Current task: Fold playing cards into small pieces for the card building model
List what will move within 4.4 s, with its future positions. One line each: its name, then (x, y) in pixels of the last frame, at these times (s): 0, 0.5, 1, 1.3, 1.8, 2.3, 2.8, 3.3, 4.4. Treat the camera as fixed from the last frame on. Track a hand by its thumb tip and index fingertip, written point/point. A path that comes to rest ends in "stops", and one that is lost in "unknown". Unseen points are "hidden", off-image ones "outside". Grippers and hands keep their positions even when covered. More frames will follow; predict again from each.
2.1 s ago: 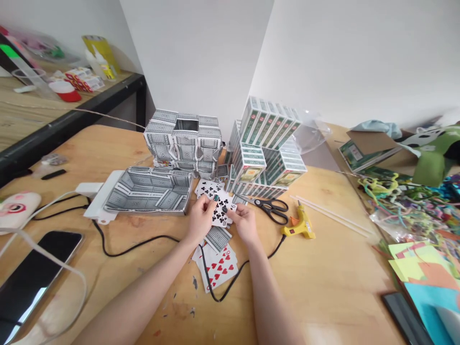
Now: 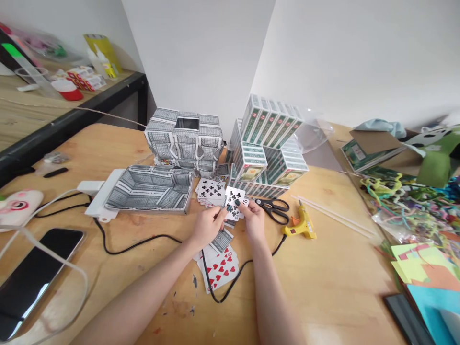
ten of clubs playing card: (234, 203) (233, 205) (226, 208) (227, 207) (227, 208) (226, 208) (226, 209) (226, 209) (224, 202)
left hand: (226, 210)/(221, 225) (229, 211)/(220, 227) (221, 205)/(214, 217) stops
right hand: (239, 204)/(238, 205) (239, 206)/(236, 205) (233, 207)/(233, 210) (233, 207)/(234, 210) (232, 208)/(233, 211) (231, 211)/(233, 213) (229, 212)/(232, 212) (228, 213)/(232, 212) (233, 205)/(229, 206)

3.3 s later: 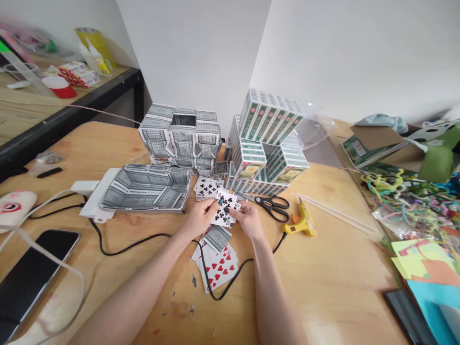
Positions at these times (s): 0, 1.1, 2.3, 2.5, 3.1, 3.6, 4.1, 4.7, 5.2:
ten of clubs playing card: (225, 208) (223, 201) (230, 206) (223, 201) (221, 199) (224, 202) (221, 201) stops
left hand: (219, 203)/(211, 214) (216, 203)/(212, 213) (221, 213)/(223, 218) (214, 205)/(214, 214) (213, 203)/(210, 213) (218, 207)/(215, 216) (215, 203)/(210, 213) (216, 204)/(209, 214) (217, 202)/(212, 210)
right hand: (227, 211)/(231, 211) (232, 204)/(228, 204) (241, 201)/(234, 212) (235, 202)/(229, 206) (227, 206)/(227, 212) (230, 204)/(227, 212) (237, 198)/(233, 212) (231, 202)/(231, 218) (223, 207)/(225, 220)

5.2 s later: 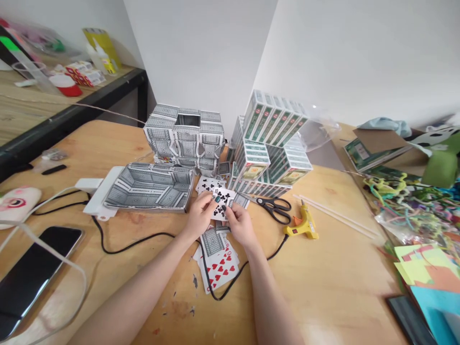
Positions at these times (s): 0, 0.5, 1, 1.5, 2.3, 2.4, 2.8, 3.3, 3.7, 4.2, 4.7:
left hand: (220, 202)/(214, 210) (226, 211)/(218, 207) (226, 208)/(221, 208) (227, 209)/(222, 209) (226, 202)/(221, 197) (224, 200)/(220, 199) (218, 199)/(216, 204) (219, 202)/(224, 191) (219, 202)/(223, 192) (217, 202)/(221, 197) (217, 202)/(222, 201)
right hand: (225, 207)/(227, 220) (220, 215)/(219, 224) (218, 213)/(218, 225) (218, 215)/(216, 228) (219, 212)/(220, 226) (219, 211)/(221, 224) (225, 205)/(225, 209) (235, 204)/(231, 198) (235, 204)/(232, 199) (233, 204)/(231, 202) (232, 207)/(229, 202)

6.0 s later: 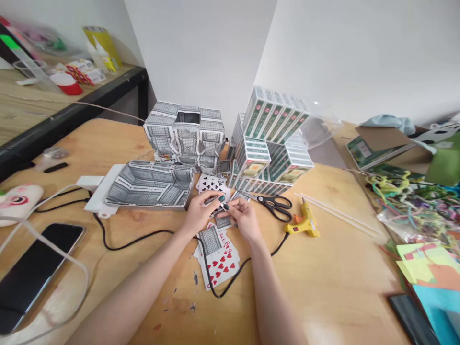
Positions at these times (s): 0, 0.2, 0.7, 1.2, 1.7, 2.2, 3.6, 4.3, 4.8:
ten of clubs playing card: (218, 207) (218, 205) (218, 206) (217, 207) (218, 206) (218, 207) (225, 202) (227, 199) (225, 202)
right hand: (227, 205)/(230, 208) (224, 206)/(228, 208) (225, 204)/(220, 210) (222, 206)/(217, 212) (223, 204)/(217, 211) (220, 205)/(217, 212) (233, 206)/(227, 197) (229, 202)/(232, 203) (226, 205)/(230, 206)

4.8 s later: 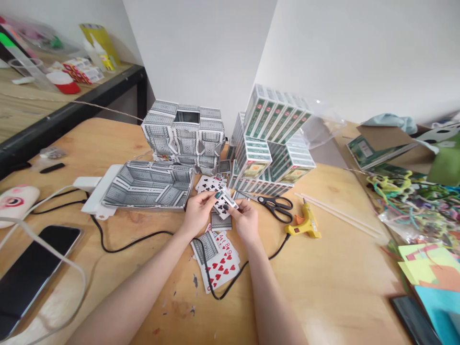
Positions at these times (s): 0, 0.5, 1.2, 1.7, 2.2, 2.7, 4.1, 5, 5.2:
right hand: (226, 206)/(230, 206) (237, 200)/(236, 201) (231, 202)/(230, 201) (230, 204)/(230, 201) (229, 205)/(228, 200) (228, 205)/(229, 205) (225, 206)/(226, 212) (225, 208)/(221, 211) (224, 211)/(219, 209)

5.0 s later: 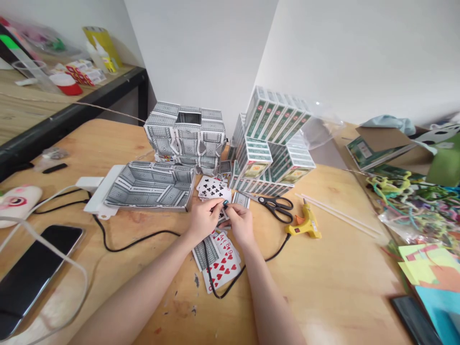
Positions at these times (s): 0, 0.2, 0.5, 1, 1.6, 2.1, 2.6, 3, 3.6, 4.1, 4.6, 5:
ten of clubs playing card: (223, 210) (222, 210) (221, 210) (224, 203) (228, 203) (229, 201) (226, 202) stops
left hand: (221, 203)/(226, 201) (220, 203)/(225, 199) (218, 200)/(221, 198) (222, 201)/(223, 198) (220, 204)/(225, 196) (222, 203)/(225, 198) (217, 200)/(222, 198) (219, 201)/(223, 200) (217, 199)/(220, 197) (220, 203)/(224, 190) (218, 208)/(226, 196) (222, 206)/(226, 200)
right hand: (226, 208)/(222, 211) (225, 211)/(220, 209) (225, 214)/(217, 209) (232, 204)/(228, 201) (236, 205)/(230, 199) (233, 204)/(231, 199) (234, 206)/(231, 196) (231, 206)/(227, 202) (231, 209)/(226, 199) (235, 203)/(231, 202) stops

